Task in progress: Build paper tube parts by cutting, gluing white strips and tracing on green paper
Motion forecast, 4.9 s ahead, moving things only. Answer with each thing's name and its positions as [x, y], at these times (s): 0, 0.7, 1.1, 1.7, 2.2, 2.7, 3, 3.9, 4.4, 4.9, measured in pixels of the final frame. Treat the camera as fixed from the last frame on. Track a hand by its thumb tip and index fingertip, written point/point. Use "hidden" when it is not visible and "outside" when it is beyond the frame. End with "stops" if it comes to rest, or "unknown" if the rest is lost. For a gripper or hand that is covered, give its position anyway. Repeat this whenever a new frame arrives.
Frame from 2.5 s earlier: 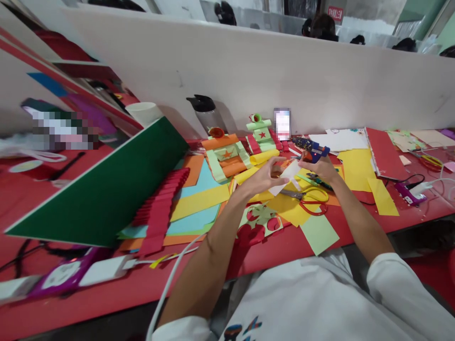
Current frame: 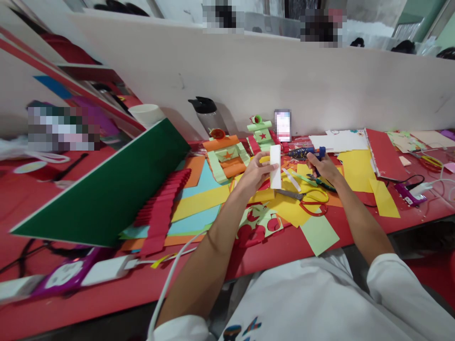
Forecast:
blue hot glue gun: [309, 153] [309, 154] [308, 154] [306, 159] [307, 158] [305, 160] stops
left hand: [280, 169]/[271, 155] [281, 170]/[271, 156] [280, 170]/[270, 156] [278, 168]/[268, 155] [279, 168]/[269, 155] [277, 167]/[267, 154] [277, 166]/[266, 154] [273, 161]/[263, 153] stops
right hand: [306, 153]/[310, 166] [305, 153]/[311, 164] [303, 155]/[312, 166] [300, 161]/[312, 168] [301, 157]/[308, 165] [299, 162]/[310, 170] [299, 163]/[312, 171] [299, 166]/[310, 172] stops

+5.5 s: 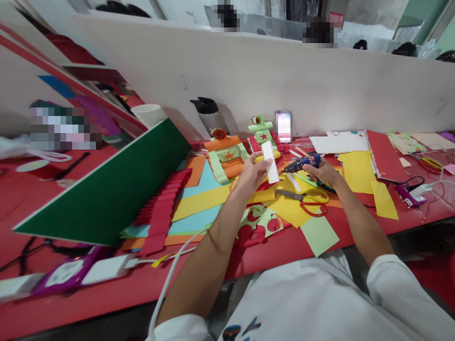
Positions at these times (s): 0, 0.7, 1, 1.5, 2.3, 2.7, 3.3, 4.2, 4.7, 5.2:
wide folded white paper strip: [270, 163] [272, 164] [275, 165] [277, 167] [280, 170] [279, 169] [275, 166] [266, 158] [267, 159] [274, 165]
blue hot glue gun: [304, 163] [305, 162] [308, 158] [310, 155] [313, 152] [311, 153] [311, 156] [318, 150] [321, 142] hidden
left hand: [273, 160]/[262, 154] [276, 162]/[266, 155] [280, 167]/[270, 156] [281, 169]/[270, 157] [284, 174]/[276, 159] [284, 172]/[275, 160] [279, 166]/[269, 157] [268, 156]/[255, 152] [271, 159]/[257, 152] [280, 165]/[267, 154]
right hand: [300, 167]/[312, 173] [300, 165]/[309, 170] [302, 160]/[310, 168] [304, 157]/[311, 166] [306, 152]/[314, 163] [306, 154]/[314, 164] [306, 158]/[312, 167] [317, 165]/[315, 162] [320, 158]/[323, 153] unknown

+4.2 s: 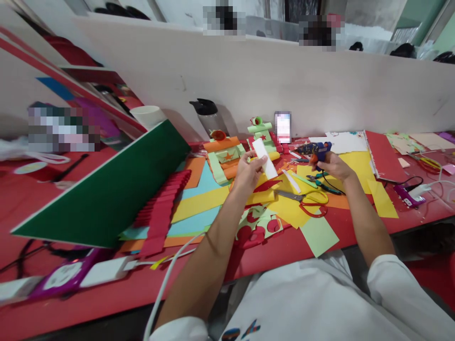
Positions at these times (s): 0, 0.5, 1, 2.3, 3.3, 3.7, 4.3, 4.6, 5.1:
wide folded white paper strip: [265, 159] [266, 159] [273, 165] [291, 184] [317, 144] [315, 143] [312, 148] [311, 152] [308, 156]
blue hot glue gun: [317, 151] [320, 142] hidden hidden [326, 162] stops
yellow paper tube: [273, 156] [273, 156] [273, 156] [273, 156] [276, 147] [275, 156] [275, 170] stops
left hand: [268, 156]/[255, 153] [270, 159]/[256, 153] [280, 166]/[266, 155] [290, 183]/[286, 169] [276, 159]/[272, 149] unknown
right hand: [317, 165]/[315, 162] [320, 159]/[323, 153] unknown

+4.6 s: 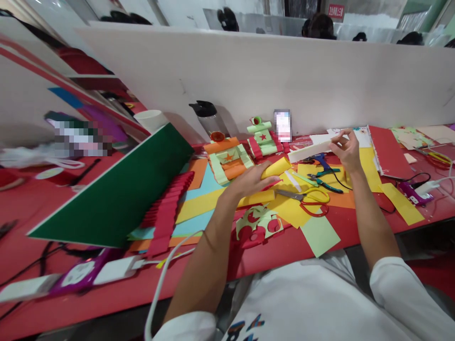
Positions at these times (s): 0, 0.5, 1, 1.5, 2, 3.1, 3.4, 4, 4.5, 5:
wide folded white paper strip: [311, 151] [308, 154] [304, 158] [299, 162] [298, 164] hidden hidden hidden hidden hidden
yellow paper tube: [276, 169] [277, 170] [281, 172] [283, 171] [284, 172] [282, 162] [289, 170] stops
left hand: [280, 177]/[273, 173] [281, 178]/[273, 173] [285, 179]/[278, 172] [288, 179]/[280, 174] [289, 180]/[281, 173] [286, 171]/[284, 156] [292, 178]/[292, 164] [300, 175]/[293, 176] [301, 178]/[292, 177] [299, 180]/[295, 174]
right hand: [328, 144]/[339, 138] [324, 148]/[335, 140] [312, 154]/[323, 146] [301, 160]/[311, 154] [294, 166]/[303, 159] [301, 160]/[303, 147] [287, 177]/[285, 163] [288, 165]/[290, 163] [288, 163]/[292, 166] [288, 168]/[289, 164]

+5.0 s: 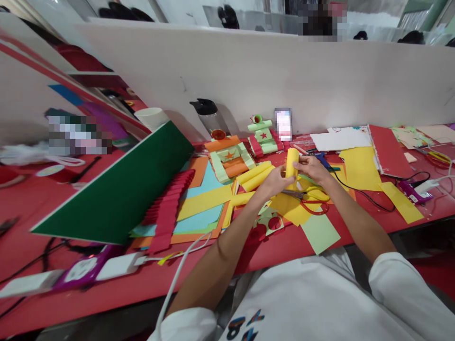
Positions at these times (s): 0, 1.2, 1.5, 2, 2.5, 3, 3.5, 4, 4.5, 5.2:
yellow paper tube: [291, 166] [293, 163] [296, 158] [297, 160] [284, 157] stops
yellow paper tube: [242, 199] [242, 199] [242, 199] [242, 199] [242, 199] [242, 199] [242, 199] [242, 199] [258, 183] [272, 129]
narrow white paper strip: [294, 180] [294, 180] [294, 180] [294, 180] [294, 180] [282, 176] [284, 163] [289, 175] [297, 184] [297, 184]
left hand: [300, 178]/[295, 172] [298, 178]/[295, 166] [300, 175]/[296, 165] [268, 163]/[266, 161] [269, 181]/[264, 167] [266, 175]/[268, 164] [275, 166]/[275, 167] [280, 172]/[282, 173] [267, 204]/[268, 194] [281, 178]/[282, 174]
right hand: [289, 167]/[290, 163] [290, 168]/[290, 156] [294, 161]/[293, 153] [297, 157]/[297, 152] [293, 165]/[294, 168] [294, 178]/[289, 175] [298, 161]/[298, 162] [299, 176]/[298, 177] [298, 177]/[299, 181] [280, 178]/[282, 170]

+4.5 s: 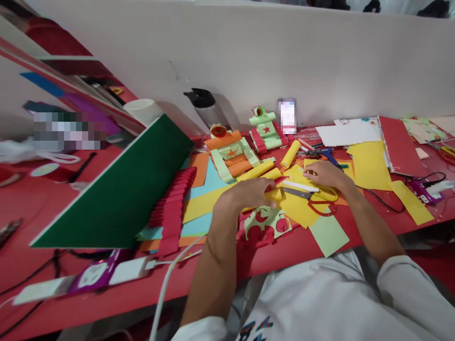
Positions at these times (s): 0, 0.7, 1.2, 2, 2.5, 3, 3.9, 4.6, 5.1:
yellow paper tube: [270, 196] [288, 183] [294, 191] [298, 180] [293, 180] [290, 181] [295, 177] [291, 174] [294, 172]
left hand: [274, 204]/[274, 192] [288, 178]/[288, 172] [293, 198]/[290, 182] [288, 190]/[288, 178] [288, 188]/[285, 181] [286, 191]/[283, 186] [294, 186]/[290, 179] [288, 182]/[286, 179] [287, 180]/[285, 176]
right hand: [304, 175]/[306, 179] [288, 178]/[289, 169] [294, 189]/[296, 178] [298, 176]/[301, 171] [292, 179]/[294, 172] [293, 174]/[294, 172] [300, 164]/[301, 164] [296, 170]/[298, 163] [304, 162]/[307, 155]

